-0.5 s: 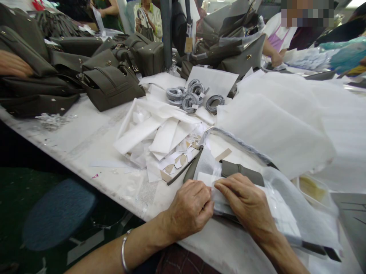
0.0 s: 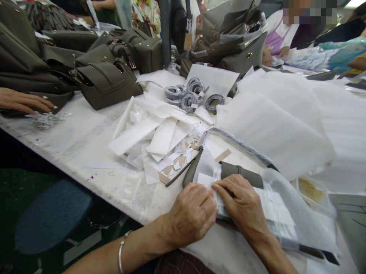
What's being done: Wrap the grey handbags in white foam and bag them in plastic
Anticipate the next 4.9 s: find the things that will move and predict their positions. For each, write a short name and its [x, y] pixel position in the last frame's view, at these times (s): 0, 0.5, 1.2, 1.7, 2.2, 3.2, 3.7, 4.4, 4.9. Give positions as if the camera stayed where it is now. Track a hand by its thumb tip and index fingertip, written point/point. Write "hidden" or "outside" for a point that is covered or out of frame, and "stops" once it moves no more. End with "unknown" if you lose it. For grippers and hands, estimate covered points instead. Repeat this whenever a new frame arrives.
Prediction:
grey handbag wrapped in white foam: [246, 196] [248, 200] [249, 206] [245, 201] [243, 195] [248, 201] [244, 199] [235, 201] [235, 198]
left hand: [217, 209]/[215, 208] [220, 218]/[224, 204] [218, 220]/[224, 208] [217, 220]/[224, 207] [218, 212]/[228, 207] [219, 215]/[228, 209] [216, 214]/[223, 207] [215, 213]/[221, 207] [215, 210]/[220, 204]
right hand: [216, 184]/[214, 189] [215, 182]/[216, 187] [217, 180]/[211, 173] unknown

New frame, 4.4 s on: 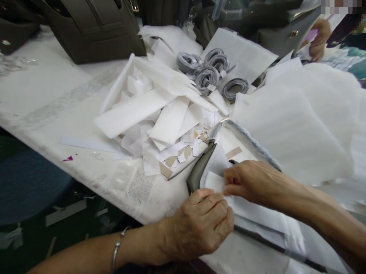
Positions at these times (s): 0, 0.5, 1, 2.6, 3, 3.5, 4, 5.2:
grey handbag wrapped in white foam: [249, 209] [249, 206] [253, 209] [225, 219] [228, 232] [224, 220] [237, 218] [237, 218]
small paper hang tag with string: hidden hidden hidden hidden hidden [205, 126] [219, 136] [202, 151]
left hand: [226, 221]/[232, 213] [225, 217]/[230, 210] [227, 218]/[230, 214] [215, 196]/[221, 170] [214, 216]/[220, 191] [202, 132]/[201, 130] [233, 128]/[219, 130] [247, 124]/[228, 129]
right hand: [225, 188]/[233, 190] [219, 185]/[229, 181] [231, 156]/[235, 149] unknown

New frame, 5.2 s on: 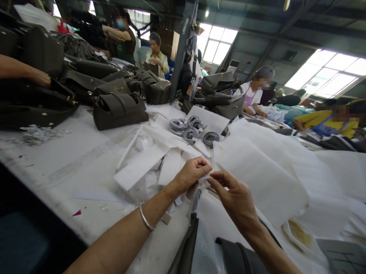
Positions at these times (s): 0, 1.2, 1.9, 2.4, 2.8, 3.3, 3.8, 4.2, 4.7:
grey handbag wrapped in white foam: [234, 255] [234, 255] [234, 255] [234, 255] [234, 255] [234, 255] [234, 255] [225, 263] [224, 262]
small paper hang tag with string: [193, 190] [204, 198] [203, 198] [202, 199] [200, 198] [199, 204] [198, 191] hidden hidden
left hand: [215, 167]/[208, 170] [225, 184]/[219, 187] [226, 185]/[219, 189] [227, 187]/[219, 191] [223, 177]/[215, 182] [221, 180]/[216, 184] [199, 190]/[198, 193] [194, 193]/[201, 191] [194, 196]/[204, 192]
right hand: [209, 178]/[209, 178] [229, 180]/[230, 183] [232, 181]/[232, 184] [234, 182]/[233, 186] [238, 183]/[237, 188] [238, 189]/[236, 196] [240, 190]/[241, 197] [200, 210]/[202, 216] [200, 203]/[202, 208]

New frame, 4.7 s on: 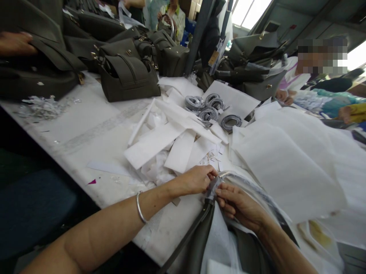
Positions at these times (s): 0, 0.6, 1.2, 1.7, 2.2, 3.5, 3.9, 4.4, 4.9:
left hand: [207, 181]/[218, 179] [212, 180]/[212, 184] [219, 179]/[216, 181] [221, 174]/[216, 177] [223, 180]/[221, 183] [224, 187]/[229, 180] [220, 182]/[224, 174] [220, 185]/[220, 183] [216, 174]/[211, 178]
right hand: [215, 190]/[216, 195] [219, 186]/[220, 193] [225, 184]/[223, 176] [226, 178]/[221, 180] [210, 190]/[213, 184] [226, 175]/[223, 176] [228, 176]/[227, 178] [230, 177]/[228, 179] [218, 182]/[218, 181]

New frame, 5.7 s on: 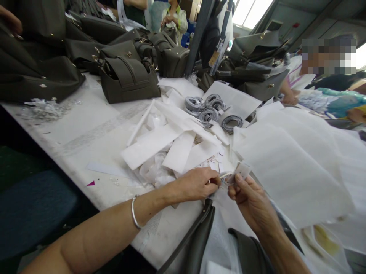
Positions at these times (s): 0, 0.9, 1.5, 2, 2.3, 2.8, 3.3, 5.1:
grey handbag wrapped in white foam: [236, 250] [235, 249] [236, 248] [236, 249] [235, 248] [236, 250] [243, 252] outside
small paper hang tag with string: [242, 171] [222, 183] [234, 182] [227, 181] [225, 185] [238, 188] [250, 194] hidden
left hand: [215, 186]/[219, 189] [215, 188]/[217, 191] [214, 190]/[222, 185] [221, 194]/[228, 196] [218, 193]/[223, 193] [217, 197]/[224, 178] [219, 193]/[225, 177] unknown
right hand: [236, 175]/[233, 180] [222, 182]/[217, 192] [236, 172]/[233, 183] [226, 183]/[221, 185] [227, 183]/[223, 194] [241, 178]/[235, 195] [256, 178]/[243, 200] unknown

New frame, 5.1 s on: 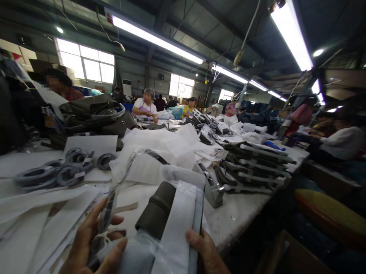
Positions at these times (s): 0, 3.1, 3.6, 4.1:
right hand: [191, 229]/[181, 221] [120, 210]/[119, 204] unknown

